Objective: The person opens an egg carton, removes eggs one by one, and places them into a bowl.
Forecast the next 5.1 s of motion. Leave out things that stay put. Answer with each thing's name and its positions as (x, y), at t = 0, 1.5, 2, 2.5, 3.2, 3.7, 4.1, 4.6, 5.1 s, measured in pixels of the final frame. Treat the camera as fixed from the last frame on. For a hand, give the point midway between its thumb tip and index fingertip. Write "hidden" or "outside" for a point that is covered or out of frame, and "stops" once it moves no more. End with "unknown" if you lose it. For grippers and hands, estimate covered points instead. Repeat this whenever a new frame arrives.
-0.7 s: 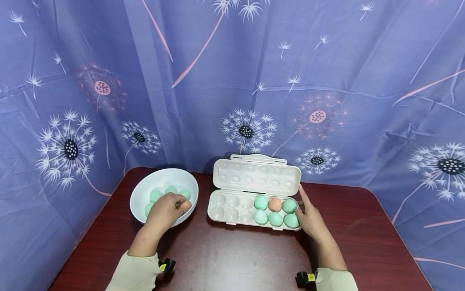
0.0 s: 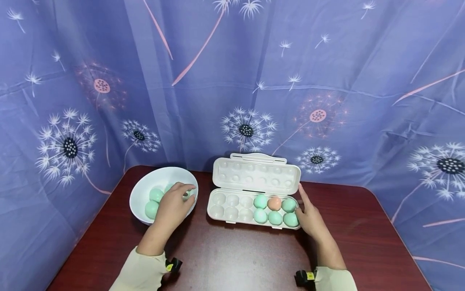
mint green egg: (260, 216) (260, 216) (260, 216) (261, 215) (261, 216) (260, 214) (256, 207) (242, 201) (224, 195)
left hand: (198, 191) (254, 206) (264, 210) (267, 214) (265, 215) (265, 213) (261, 206) (246, 199) (228, 194)

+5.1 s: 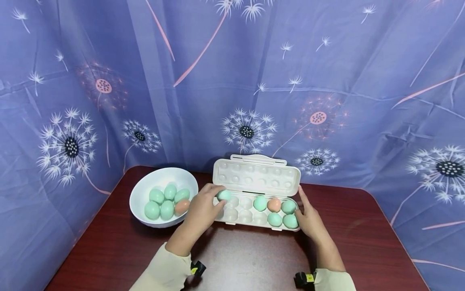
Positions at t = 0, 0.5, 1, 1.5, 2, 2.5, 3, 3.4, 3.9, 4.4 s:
mint green egg: (225, 196) (206, 189) (191, 185) (187, 187) (188, 191) (189, 193) (190, 196) (189, 195) hidden hidden
left hand: (229, 195) (209, 188) (195, 183) (190, 184) (192, 188) (192, 190) (193, 195) (194, 195) (196, 187) (217, 188)

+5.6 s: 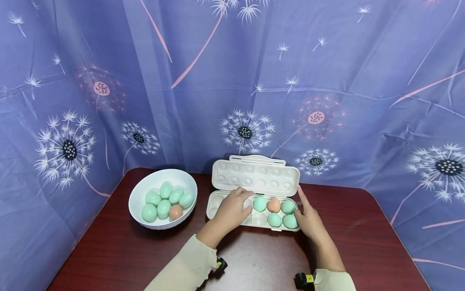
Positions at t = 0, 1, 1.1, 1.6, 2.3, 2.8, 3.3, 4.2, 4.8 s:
mint green egg: (260, 204) (261, 203) (261, 203) (261, 204) (260, 202) (251, 201) (238, 198) (201, 191) (176, 194)
left hand: (255, 200) (266, 203) (266, 203) (266, 204) (266, 202) (258, 200) (244, 198) (206, 190) (179, 193)

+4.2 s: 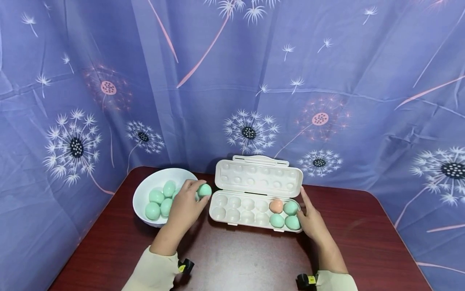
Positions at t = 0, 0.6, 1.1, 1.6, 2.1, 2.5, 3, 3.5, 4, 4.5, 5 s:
mint green egg: (204, 191) (179, 193) (169, 204) (168, 208) (168, 212) (170, 212) (170, 213) (171, 215) (170, 215) stops
left hand: (210, 189) (183, 192) (173, 203) (173, 209) (172, 214) (173, 214) (175, 215) (176, 215) (186, 204) (197, 196) (219, 195)

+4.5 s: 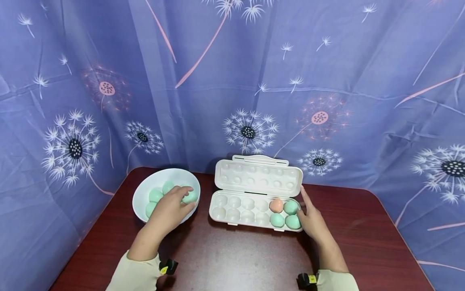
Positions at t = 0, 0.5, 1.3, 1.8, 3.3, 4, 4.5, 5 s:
mint green egg: (277, 220) (277, 220) (277, 220) (277, 220) (278, 220) (278, 219) (271, 216) (254, 210)
left hand: (197, 196) (218, 195) (254, 208) (271, 215) (284, 217) (283, 218) (277, 215) (259, 208)

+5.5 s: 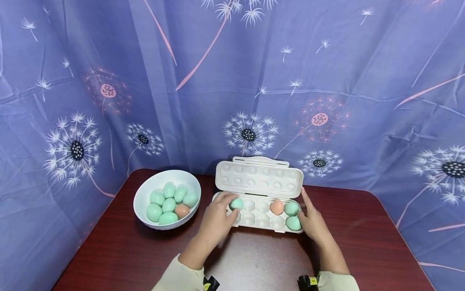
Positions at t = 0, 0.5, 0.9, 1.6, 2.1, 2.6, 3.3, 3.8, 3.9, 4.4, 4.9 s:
mint green egg: (236, 204) (214, 191) (194, 186) (190, 192) (191, 195) (191, 198) (191, 199) (192, 199) (192, 199) hidden hidden
left hand: (241, 202) (217, 189) (198, 183) (195, 188) (196, 193) (194, 196) (195, 199) (197, 198) (197, 197) (203, 190) (221, 197)

